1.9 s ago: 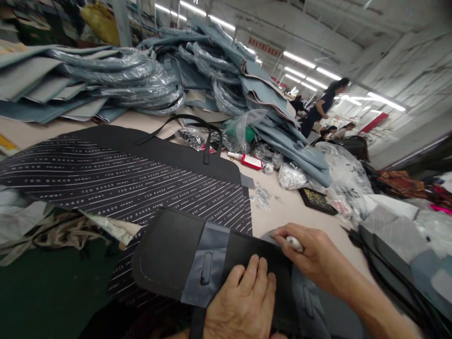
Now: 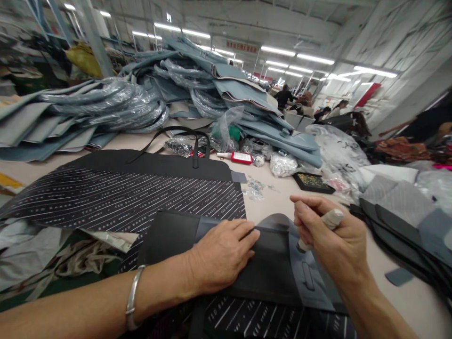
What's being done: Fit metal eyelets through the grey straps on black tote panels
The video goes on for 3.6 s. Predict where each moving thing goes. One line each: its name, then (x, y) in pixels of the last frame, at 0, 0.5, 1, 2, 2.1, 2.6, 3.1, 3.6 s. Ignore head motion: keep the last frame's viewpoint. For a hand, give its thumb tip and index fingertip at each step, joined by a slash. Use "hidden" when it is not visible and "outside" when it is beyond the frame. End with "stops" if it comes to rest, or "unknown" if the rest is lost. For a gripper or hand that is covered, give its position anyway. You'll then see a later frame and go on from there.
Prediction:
white tape-wrapped hand tool: (321, 229) (300, 222) (284, 222) (281, 216) (280, 216) (253, 210) (241, 212) (236, 223)
right hand: (298, 204)/(291, 200) (296, 192)/(291, 195) (300, 195)/(294, 199) (289, 188)/(284, 197) (287, 189)/(281, 198) (237, 196)/(236, 206) (224, 200)/(225, 214) (221, 211)/(223, 222)

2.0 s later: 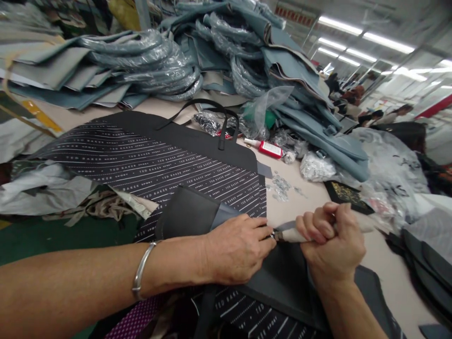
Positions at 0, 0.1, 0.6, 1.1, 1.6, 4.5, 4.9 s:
white tape-wrapped hand tool: (318, 231) (317, 230) (283, 220) (264, 218) (243, 229) hidden hidden
right hand: (340, 202)/(329, 211) (337, 202)/(326, 211) (276, 196)/(269, 206) (257, 196)/(254, 210) (251, 206)/(249, 218) unknown

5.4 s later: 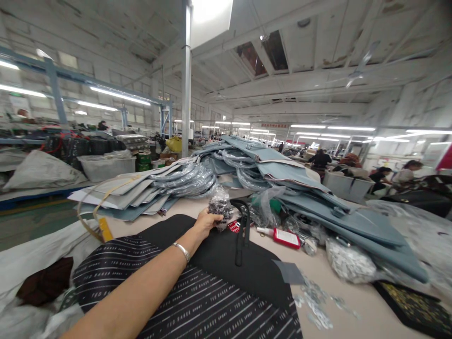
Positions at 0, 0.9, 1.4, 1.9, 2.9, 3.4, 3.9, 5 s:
clear plastic bag of black fittings: (221, 209) outside outside outside outside (301, 258) (313, 235) (310, 243)
left hand: (221, 210)/(220, 208) outside outside outside outside (300, 248)/(286, 241) (305, 231)/(300, 226) outside

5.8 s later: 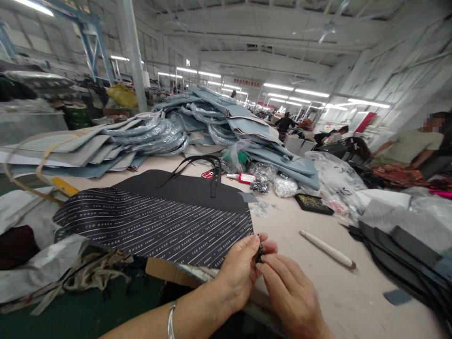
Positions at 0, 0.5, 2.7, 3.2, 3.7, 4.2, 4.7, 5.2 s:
black tote panel with striped lining: (166, 218) (166, 218) (183, 226) (187, 227) (178, 239) (243, 274) (242, 282) (240, 282)
small black metal fitting: (260, 251) (262, 262) hidden hidden (269, 240) (263, 265) (261, 266) (256, 266)
left hand: (262, 236)/(265, 239) (261, 244)/(270, 244) (189, 189)/(189, 183) (189, 191)/(190, 184) (196, 195)/(192, 189) (255, 225)/(248, 219) (244, 241)/(248, 243) (243, 244)/(249, 245)
right hand: (269, 276)/(259, 269) (283, 268)/(275, 261) unknown

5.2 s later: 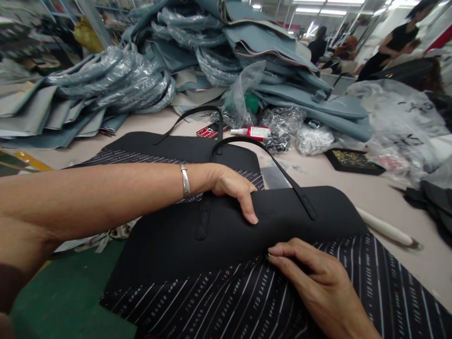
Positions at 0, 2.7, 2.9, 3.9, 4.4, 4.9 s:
black tote panel with striped lining: (247, 264) hidden hidden (256, 277) stops
small silver metal washer: hidden (317, 170) (299, 199) (273, 220) (267, 226) (263, 225)
right hand: (273, 255)/(268, 258) (306, 169)/(308, 177) (302, 196)/(300, 206) (273, 228)/(269, 225) (268, 228)/(268, 229) (264, 224)/(269, 230)

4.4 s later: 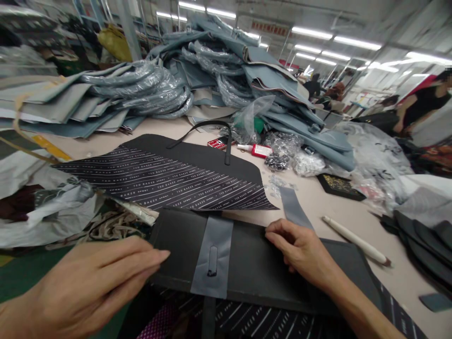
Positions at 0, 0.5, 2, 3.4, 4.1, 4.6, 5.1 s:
black tote panel with striped lining: (254, 282) (254, 281) (264, 285) (260, 285) (257, 286) (262, 288) (260, 290)
white tape-wrapped hand tool: (357, 241) (357, 241) hidden (296, 220) (292, 221) (253, 202) (242, 205)
left hand: (148, 261)/(175, 249) (246, 247)/(259, 241) (246, 244)/(265, 240) (249, 248)/(262, 243) (250, 246)/(260, 242) (249, 247)/(259, 245) (248, 247)/(256, 244)

